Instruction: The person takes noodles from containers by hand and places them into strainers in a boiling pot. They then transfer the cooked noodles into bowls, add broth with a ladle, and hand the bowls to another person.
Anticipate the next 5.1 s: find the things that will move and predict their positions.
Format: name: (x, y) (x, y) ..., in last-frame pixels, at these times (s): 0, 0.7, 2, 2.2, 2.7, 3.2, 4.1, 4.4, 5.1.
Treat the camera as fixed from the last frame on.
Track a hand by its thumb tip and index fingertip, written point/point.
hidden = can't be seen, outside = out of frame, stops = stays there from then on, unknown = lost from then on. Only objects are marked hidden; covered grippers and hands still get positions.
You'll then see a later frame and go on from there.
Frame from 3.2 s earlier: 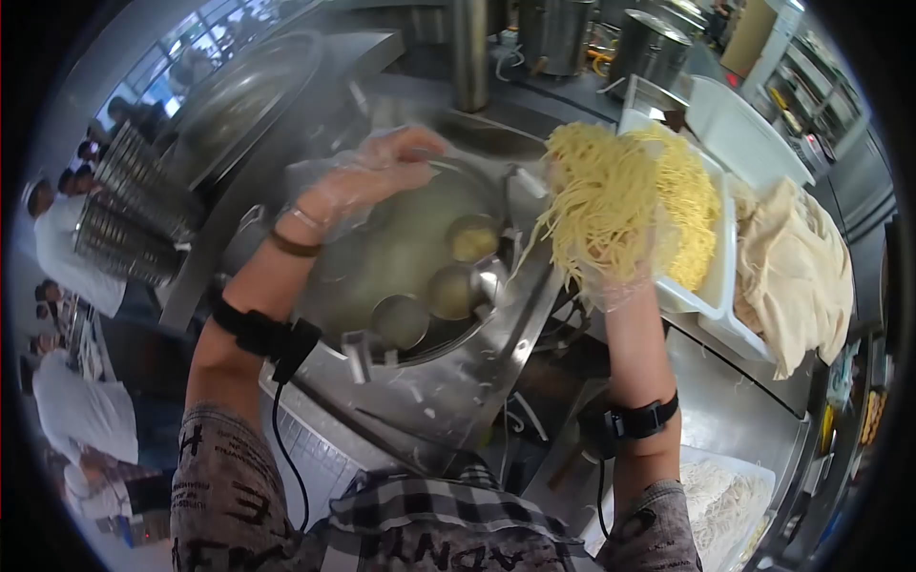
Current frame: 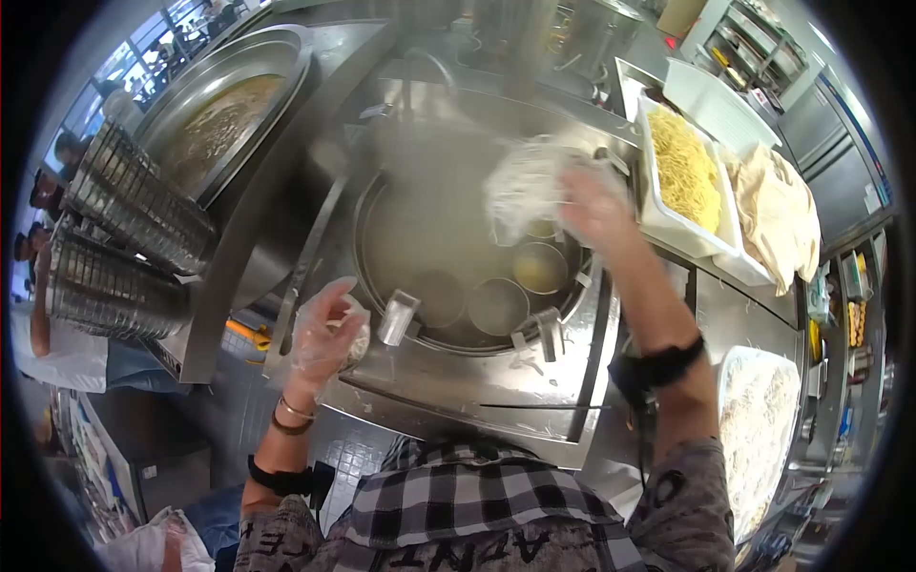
bunch of white noodles: hidden hidden (744, 466) (761, 469) (820, 453) (735, 334) (415, 103) (442, 149) (406, 184)
left hand: (362, 318)/(349, 284) (342, 467)/(368, 455) (725, 456)/(738, 443) (731, 462)/(743, 444) (789, 427)/(782, 420) (727, 297)/(736, 291) (384, 190)/(407, 184) (388, 191)/(391, 193) (376, 116)/(391, 108)
right hand: (565, 181)/(563, 160) (750, 356)/(759, 345) (745, 467)/(754, 463) (757, 468)/(771, 462) (823, 461)/(828, 450) (789, 344)/(768, 297) (475, 86)/(445, 67) (480, 138)/(459, 127) (465, 312)/(461, 291)

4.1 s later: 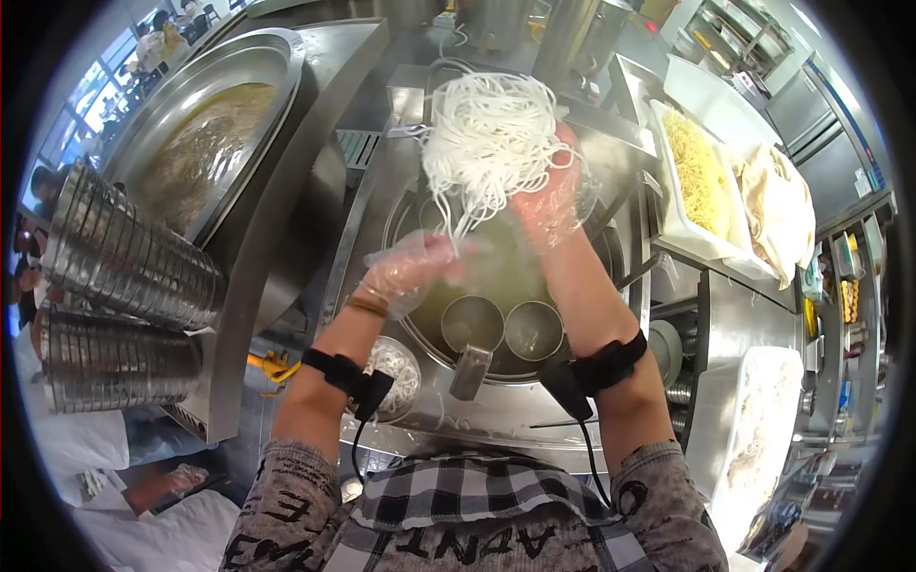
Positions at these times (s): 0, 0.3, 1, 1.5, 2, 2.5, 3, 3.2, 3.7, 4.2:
bunch of white noodles: (490, 143) (495, 183) (448, 217) (452, 237) (436, 241) (440, 269) stops
metal noodle strainer: (450, 224) (450, 224) (446, 219) (448, 236) (435, 237) (444, 267) stops
metal noodle strainer: (566, 234) (566, 234) (566, 234) (566, 234) (566, 234) (577, 218) (587, 199) (562, 211) (567, 218) (574, 237)
bunch of yellow noodles: (560, 234) (560, 234) (560, 234) (560, 234) (560, 234) (572, 222) (574, 193) (552, 212) (557, 213) (569, 240)
left hand: (449, 240)/(466, 227) (424, 223)/(426, 224) (407, 139)/(424, 130) (432, 196)/(437, 199) (368, 193)/(382, 194) (406, 225)/(427, 202) (661, 259)/(683, 270) (639, 327)/(647, 308) (645, 280)/(638, 270) (386, 459)/(386, 453)
right hand: (552, 124)/(518, 99) (535, 171)/(508, 155) (551, 369)/(541, 346) (568, 427)/(562, 403) (647, 205)/(644, 184) (648, 167)/(640, 165) (706, 336)/(714, 333) (639, 382)/(645, 385) (698, 177)/(692, 176) (647, 191)/(643, 196)

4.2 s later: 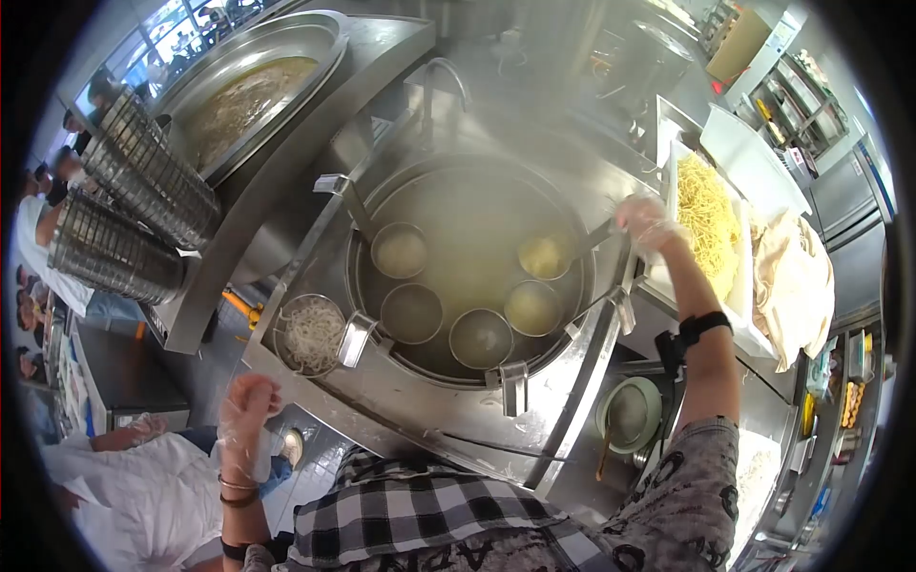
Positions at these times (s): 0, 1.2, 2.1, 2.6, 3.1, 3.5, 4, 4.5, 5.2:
bunch of white noodles: (399, 253) (399, 253) (407, 231) (399, 218) (379, 212) (349, 201) (328, 227) (319, 239) (373, 211)
metal noodle strainer: (399, 250) (401, 251) (410, 237) (401, 221) (372, 192) (343, 163) (320, 127) (363, 217) (361, 212)
steel bowl: hidden (69, 223) (216, 288) (280, 285) (304, 277) (331, 248) (325, 245) (308, 239) (303, 209)
left hand: (265, 386)/(267, 381) (58, 251)/(60, 251) (185, 331)/(186, 325) (249, 309)/(257, 282) (291, 285)/(296, 257) (309, 267)/(311, 232) (302, 267)/(302, 240) (300, 265)/(285, 226) (294, 232)/(295, 199)
right hand: (628, 219)/(623, 224) (377, 209)/(385, 201) (416, 320)/(422, 328) (411, 330)/(404, 321) (370, 342)/(373, 332) (343, 305)/(350, 309) (330, 294)/(332, 308) (374, 285)/(374, 287) (376, 287)/(382, 295)

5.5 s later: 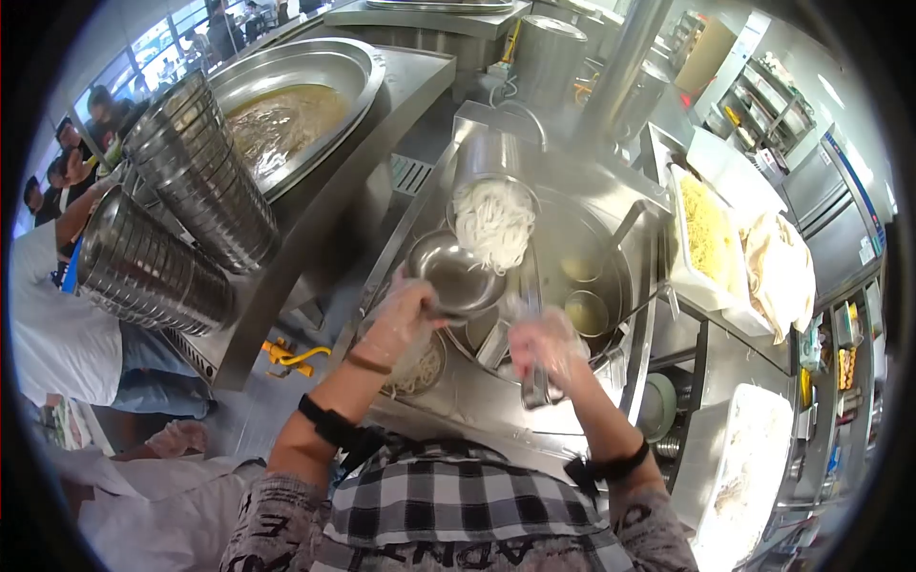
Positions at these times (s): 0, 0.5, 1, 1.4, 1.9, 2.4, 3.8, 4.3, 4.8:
bunch of white noodles: (494, 223) (469, 253) (392, 308) (361, 360) (357, 369) (337, 373) hidden hidden hidden
metal noodle strainer: (492, 193) (488, 166) (499, 194) (455, 248) (444, 274) (433, 295) (474, 283) (531, 234) (551, 234)
steel bowl: (455, 273) (457, 275) (376, 318) (341, 367) (318, 373) (298, 377) (183, 414) hidden hidden
steel bowl: hidden hidden hidden hidden hidden hidden (271, 362) (271, 362) (327, 404)
left hand: (443, 316)/(429, 293) (450, 301)/(424, 262) (366, 337)/(360, 303) (343, 395)/(330, 354) (341, 407)/(337, 385) (322, 411)/(318, 408) (462, 229)/(463, 229) (485, 338)/(477, 299) (303, 389)/(294, 376)
right hand: (514, 353)/(514, 343) (515, 310)/(515, 315) (558, 300)/(525, 287) (480, 241)/(455, 241) (434, 247)/(425, 249) (352, 333)/(350, 321) (557, 329)/(548, 325) (522, 275)/(506, 271) (572, 334)/(553, 317)

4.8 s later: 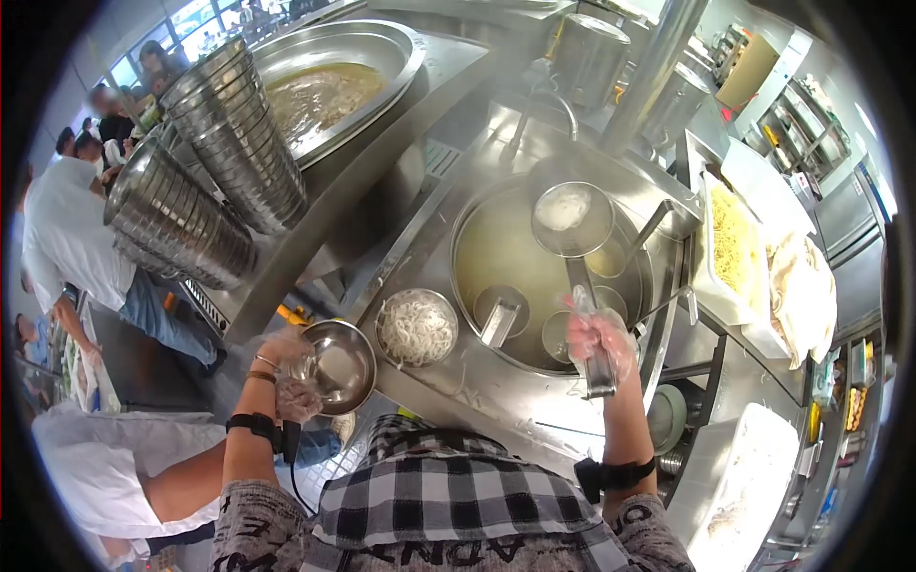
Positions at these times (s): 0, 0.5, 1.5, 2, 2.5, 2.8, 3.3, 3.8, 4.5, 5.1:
metal noodle strainer: (572, 217) (566, 224) (484, 142) (497, 178) (492, 245) (489, 256) stops
steel bowl: (334, 368) (376, 272) (435, 254) (366, 286) (321, 362) (320, 361) (314, 342) (310, 338) (307, 320) (294, 317)
bunch of white noodles: (417, 327) (417, 327) (417, 327) (417, 327) (417, 327) (407, 319) (404, 317) (333, 336) (326, 325) (305, 319)
left hand: (312, 350)/(305, 337) (338, 309)/(339, 312) (412, 266)/(405, 234) (350, 337)/(350, 319) (298, 398)/(300, 368) (301, 397)/(301, 365) (302, 374)/(301, 340) (304, 370)/(302, 328) (307, 355)/(296, 319) (285, 366)/(283, 363)
right hand: (584, 319)/(566, 301) (569, 320)/(568, 318) (518, 312)/(530, 288) (439, 279)/(433, 271) (458, 233)/(452, 235) (394, 316)/(404, 299) (392, 312)/(400, 289) (354, 297)/(354, 280) (339, 322)/(329, 288) (460, 380)/(470, 389)

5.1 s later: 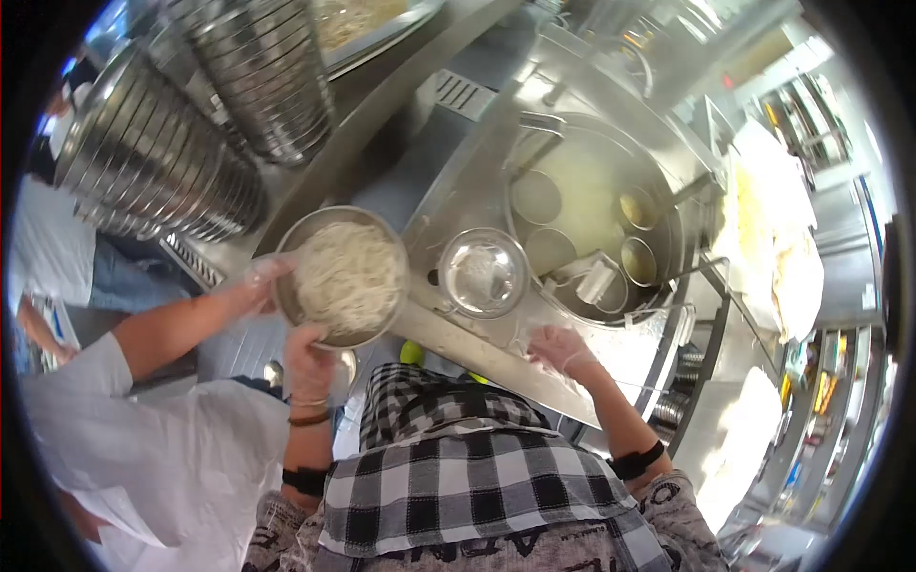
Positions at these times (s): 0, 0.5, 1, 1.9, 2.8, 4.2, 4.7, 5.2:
metal noodle strainer: (638, 207) (638, 207) (638, 207) (654, 219) (680, 188) (639, 105) (578, 110) (693, 146)
metal noodle strainer: (548, 252) (548, 252) (577, 272) (561, 263) stops
steel bowl: (341, 276) (180, 347) (180, 347) hidden hidden hidden hidden hidden
steel bowl: (484, 272) (484, 272) (484, 272) (484, 272) (590, 199) (528, 237) (484, 274) (484, 274)
bunch of yellow noodles: (633, 209) (633, 209) (633, 209) (651, 220) (690, 183) (566, 239) (522, 279) (522, 279)
left hand: (325, 337)/(321, 334) (316, 340)/(332, 306) (468, 270)/(465, 249) (444, 281)/(428, 267) (553, 226)/(546, 200) (498, 267)/(483, 229) (505, 255)/(485, 219) (474, 283)/(468, 255)
right hand: (532, 337)/(536, 345) (641, 265)/(620, 256) (616, 348)/(605, 331) (698, 241)/(706, 242) (711, 268)/(708, 274) (713, 280)/(679, 265) (678, 290)/(638, 280) (720, 265)/(697, 251)

